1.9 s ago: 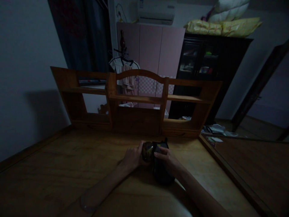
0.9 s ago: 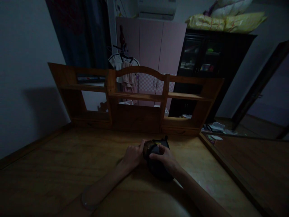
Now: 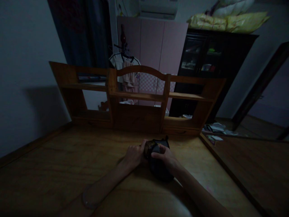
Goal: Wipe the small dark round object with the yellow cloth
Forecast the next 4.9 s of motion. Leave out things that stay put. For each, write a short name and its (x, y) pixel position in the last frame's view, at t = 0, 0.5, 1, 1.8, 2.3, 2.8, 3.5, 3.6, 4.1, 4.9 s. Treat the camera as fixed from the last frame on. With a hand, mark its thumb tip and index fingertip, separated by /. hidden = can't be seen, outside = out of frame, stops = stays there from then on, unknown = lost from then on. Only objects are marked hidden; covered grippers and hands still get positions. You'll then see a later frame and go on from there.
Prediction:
dark gray and yellow cloth: (161, 162) (161, 160) (160, 161) (160, 160) (160, 160) (162, 159) (163, 162) (163, 162) (164, 160) (166, 159)
left hand: (143, 153)/(145, 141) (146, 156)/(145, 141) (149, 157)/(147, 143) (147, 156)/(147, 143) (148, 156)/(146, 142) (150, 158)/(147, 142) (151, 159)/(149, 144) (151, 158)/(148, 143) (153, 159)/(152, 137) (154, 159)/(151, 136)
right hand: (152, 155)/(154, 150) (153, 151)/(155, 149) (151, 156)/(153, 148) (151, 154)/(155, 152) (150, 157)/(152, 150) (154, 150)/(153, 151) (155, 152)/(153, 148) (154, 151)/(153, 148) (158, 147)/(154, 145) (160, 145)/(157, 143)

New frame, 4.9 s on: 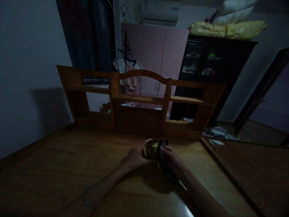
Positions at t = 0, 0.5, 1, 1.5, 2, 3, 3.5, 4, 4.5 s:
dark gray and yellow cloth: (167, 162) (167, 161) (164, 166) (163, 166) (162, 166) (164, 164) (163, 167) (163, 167) (163, 163)
left hand: (155, 162)/(152, 139) (154, 161)/(151, 140) (152, 159)/(149, 139) (151, 158)/(150, 137) (149, 158)/(150, 137) (149, 160)/(153, 141) (145, 157)/(150, 140) (151, 160)/(149, 144) (152, 161)/(150, 146)
right hand: (161, 148)/(158, 146) (162, 146)/(158, 148) (159, 153)/(155, 149) (159, 155)/(156, 146) (159, 155)/(156, 148) (157, 151)/(155, 148) (155, 158)/(155, 150) (155, 156)/(154, 150) (157, 151)/(155, 151)

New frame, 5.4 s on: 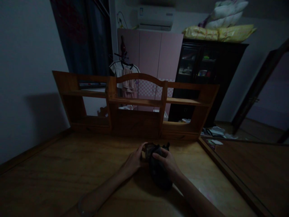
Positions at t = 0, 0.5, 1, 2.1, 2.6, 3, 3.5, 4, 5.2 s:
left hand: (150, 164)/(148, 144) (149, 167)/(148, 146) (149, 164)/(146, 145) (151, 163)/(147, 143) (150, 161)/(146, 144) (148, 161)/(144, 141) (139, 158)/(149, 142) (138, 157)/(149, 142) (150, 166)/(149, 144)
right hand: (154, 154)/(154, 152) (156, 153)/(154, 153) (155, 159)/(152, 152) (157, 154)/(155, 150) (154, 158)/(153, 153) (156, 159)/(154, 152) (157, 160)/(154, 150) (156, 160)/(154, 155) (159, 149)/(154, 153)

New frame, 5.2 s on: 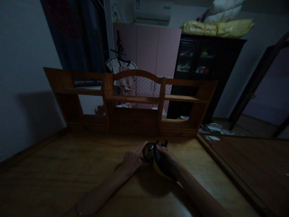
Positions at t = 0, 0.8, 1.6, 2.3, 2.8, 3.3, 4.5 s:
dark gray and yellow cloth: (164, 162) (161, 168) (160, 169) (159, 167) (158, 168) (160, 167) (160, 166)
left hand: (149, 163)/(147, 142) (144, 160)/(142, 143) (145, 158)/(142, 143) (146, 158)/(145, 141) (145, 158)/(146, 141) (144, 158)/(146, 140) (142, 154)/(146, 139)
right hand: (157, 146)/(153, 150) (150, 159)/(149, 153) (152, 158)/(149, 153) (152, 156)/(150, 153) (150, 159)/(151, 155) (152, 155)/(151, 153) (154, 151)/(151, 151)

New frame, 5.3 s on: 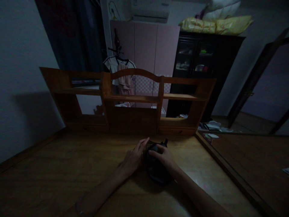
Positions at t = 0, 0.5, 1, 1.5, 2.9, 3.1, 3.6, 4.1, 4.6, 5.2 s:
small dark amber glass cup: (149, 149) (149, 149) (146, 148) (146, 150) (144, 147) (144, 148) (144, 150) (144, 151) (142, 147) (142, 148)
left hand: (142, 153)/(149, 139) (140, 155)/(147, 138) (146, 155)/(147, 141) (149, 155)/(149, 147) (143, 144)/(147, 152) (142, 143)/(146, 152) (141, 142)/(148, 154) (143, 142)/(149, 154) (138, 140)/(147, 151) (140, 141)/(148, 149)
right hand: (151, 151)/(151, 150) (152, 149)/(151, 148) (150, 155)/(150, 150) (152, 149)/(151, 151) (150, 154)/(148, 155) (151, 153)/(148, 156) (148, 158)/(150, 156) (148, 156)/(153, 155) (150, 155)/(148, 152) (146, 161)/(146, 154)

